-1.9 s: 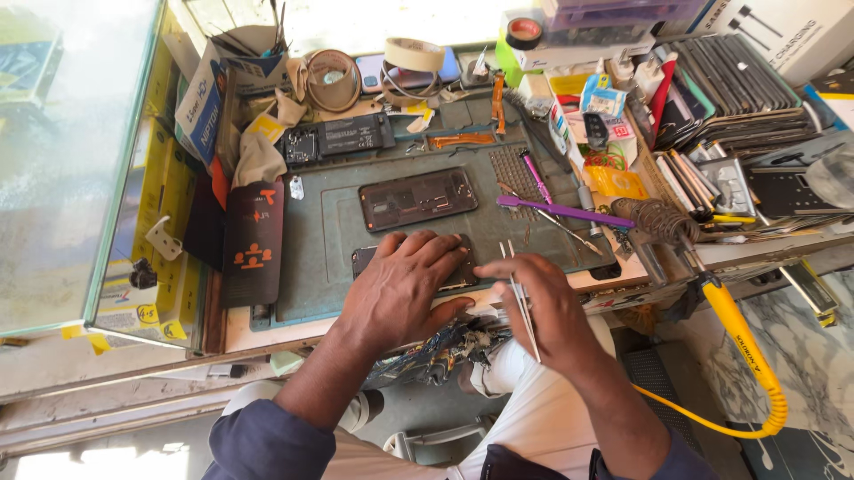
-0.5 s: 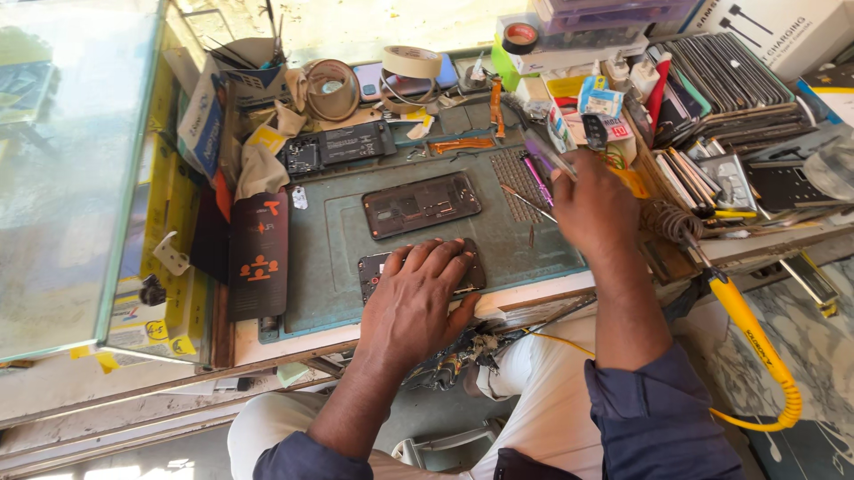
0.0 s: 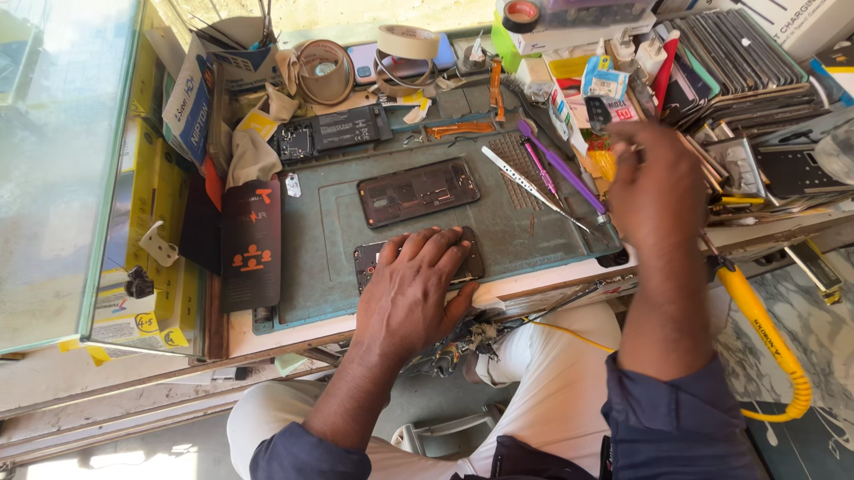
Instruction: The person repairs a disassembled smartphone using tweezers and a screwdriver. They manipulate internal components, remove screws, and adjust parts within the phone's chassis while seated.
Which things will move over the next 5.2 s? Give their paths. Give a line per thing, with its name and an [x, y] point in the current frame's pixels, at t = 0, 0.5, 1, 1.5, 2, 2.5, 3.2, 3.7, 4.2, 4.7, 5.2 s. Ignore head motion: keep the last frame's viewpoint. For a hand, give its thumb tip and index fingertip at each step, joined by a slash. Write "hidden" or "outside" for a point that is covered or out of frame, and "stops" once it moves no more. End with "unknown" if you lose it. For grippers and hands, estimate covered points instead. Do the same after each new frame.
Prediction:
silver precision screwdriver: hidden hidden [612, 144] [568, 104] [489, 113] [480, 126] [527, 168] [529, 213] [525, 213] [517, 216] [518, 219]
left hand: [472, 285]/[463, 241] [475, 285]/[463, 244] [475, 288]/[467, 245] [475, 290]/[465, 249] [476, 283]/[466, 241] [473, 285]/[463, 240] [474, 281]/[465, 237] [475, 285]/[464, 238] [468, 261]/[462, 242] stops
right hand: [620, 146]/[614, 130] [583, 187]/[585, 177] [599, 142]/[598, 136] [558, 114]/[578, 90] [475, 130]/[493, 80] [471, 150]/[476, 91] [520, 174]/[562, 115] [521, 222]/[547, 171] [517, 218]/[541, 168] [510, 228]/[529, 174] [510, 230]/[527, 178]

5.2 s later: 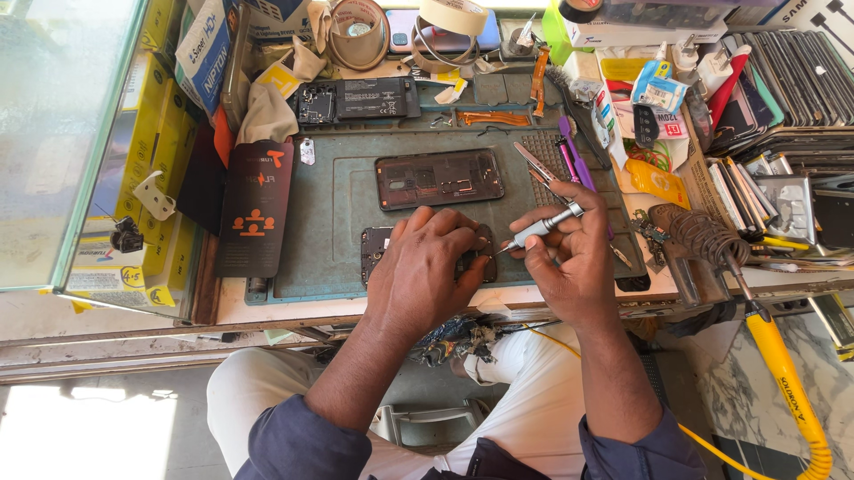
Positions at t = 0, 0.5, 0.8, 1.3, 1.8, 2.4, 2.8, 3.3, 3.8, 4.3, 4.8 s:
silver precision screwdriver: [540, 228] [529, 240] [513, 229] [519, 226] [516, 232] [514, 233] [523, 227] [507, 232] [516, 227] [506, 232] [518, 220]
right hand: [528, 238]/[557, 185] [517, 251]/[541, 205] [500, 247]/[506, 189] [508, 241]/[511, 187] [494, 237]/[513, 187] [493, 243]/[502, 196] [500, 240]/[517, 182] [492, 246]/[498, 186] [494, 242]/[512, 188] [493, 247]/[499, 186] [500, 234]/[514, 177]

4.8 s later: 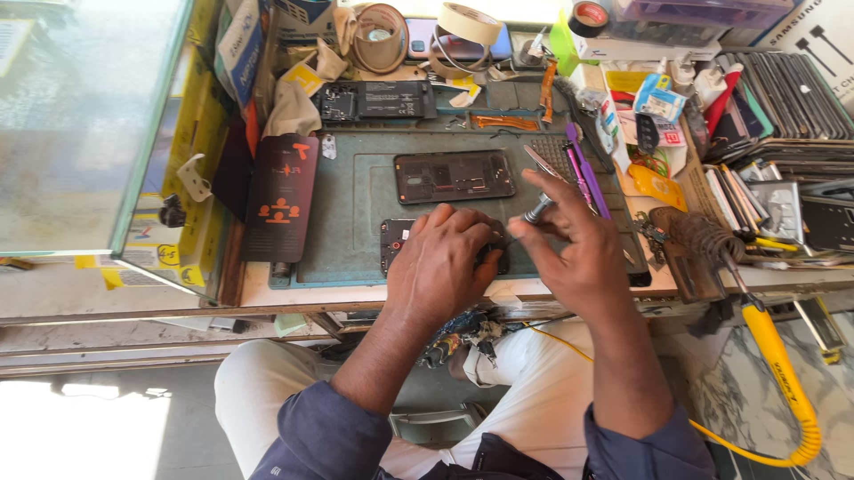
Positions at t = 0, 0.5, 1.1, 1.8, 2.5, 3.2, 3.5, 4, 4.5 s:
silver precision screwdriver: [532, 213] [526, 223] [533, 227] [553, 141] [551, 150] [530, 188] stops
right hand: [515, 226]/[529, 173] [512, 233]/[518, 186] [515, 240]/[538, 183] [531, 146]/[580, 91] [533, 154]/[572, 105] [516, 190]/[535, 144] [516, 192]/[534, 146] stops

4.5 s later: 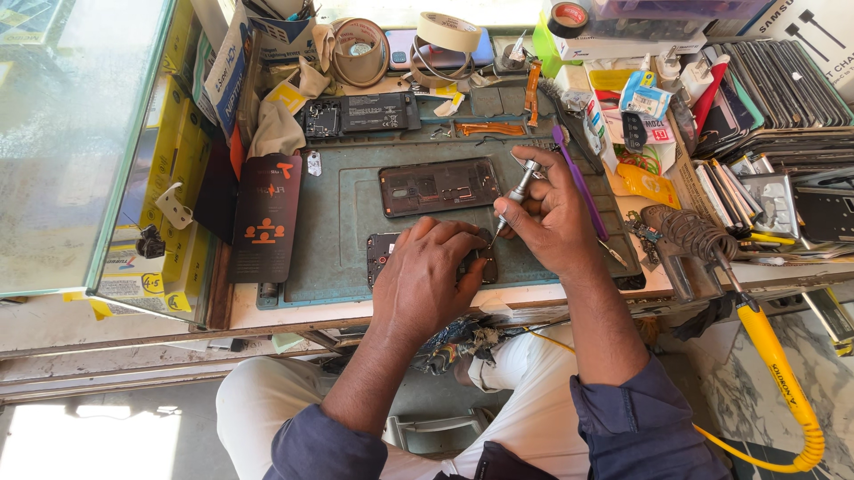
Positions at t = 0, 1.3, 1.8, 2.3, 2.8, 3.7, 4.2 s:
silver precision screwdriver: [515, 196] [508, 208] [505, 220] [511, 216] [517, 218] [514, 219] [506, 224]
right hand: [499, 204]/[518, 152] [487, 225]/[504, 175] [498, 232]/[495, 191] [489, 227]/[504, 182] [506, 231]/[513, 184] [492, 237]/[506, 178] [483, 234]/[494, 187]

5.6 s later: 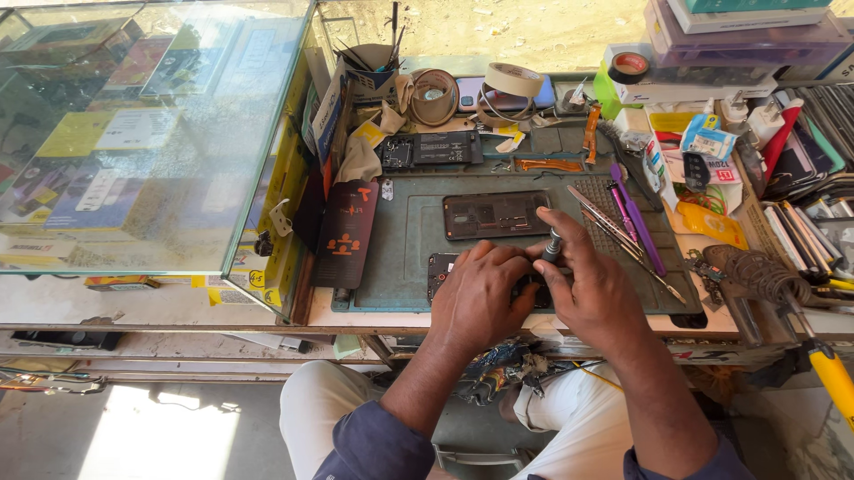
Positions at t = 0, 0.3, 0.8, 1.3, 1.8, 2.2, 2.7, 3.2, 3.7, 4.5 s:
silver precision screwdriver: [551, 251] [565, 248] [585, 245] [562, 244] [518, 235] [511, 270] [467, 203] [606, 136] [569, 184] [580, 183]
left hand: [530, 290]/[528, 270] [531, 290]/[530, 270] [527, 306]/[523, 262] [501, 312]/[499, 267] [468, 302]/[462, 262] [446, 350]/[433, 291] [424, 295]/[398, 246] [470, 290]/[460, 251] [480, 294]/[462, 255] [477, 298]/[459, 258]
right hand: [538, 267]/[548, 208] [547, 262]/[582, 201] [560, 256]/[615, 196] [537, 254]/[583, 194] [498, 249]/[533, 187] [490, 289]/[533, 214] [447, 225]/[482, 143] [577, 150]/[637, 92] [550, 200]/[581, 134] [561, 196]/[590, 143]

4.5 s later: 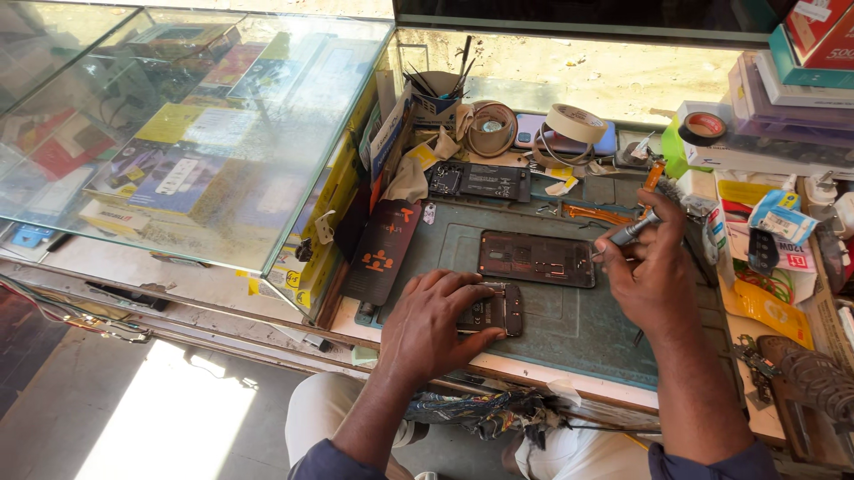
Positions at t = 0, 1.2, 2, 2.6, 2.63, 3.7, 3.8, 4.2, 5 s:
silver precision screwdriver: [627, 233] [619, 237] [608, 237] [537, 255] [537, 255] [533, 255] [533, 255] [534, 255] [528, 250]
right hand: [605, 243]/[644, 194] [597, 246]/[630, 202] [584, 249]/[624, 195] [522, 274]/[545, 212] [522, 274]/[545, 212] [520, 274]/[539, 213] [520, 273]/[539, 213] [521, 273]/[541, 212] [522, 259]/[527, 213]

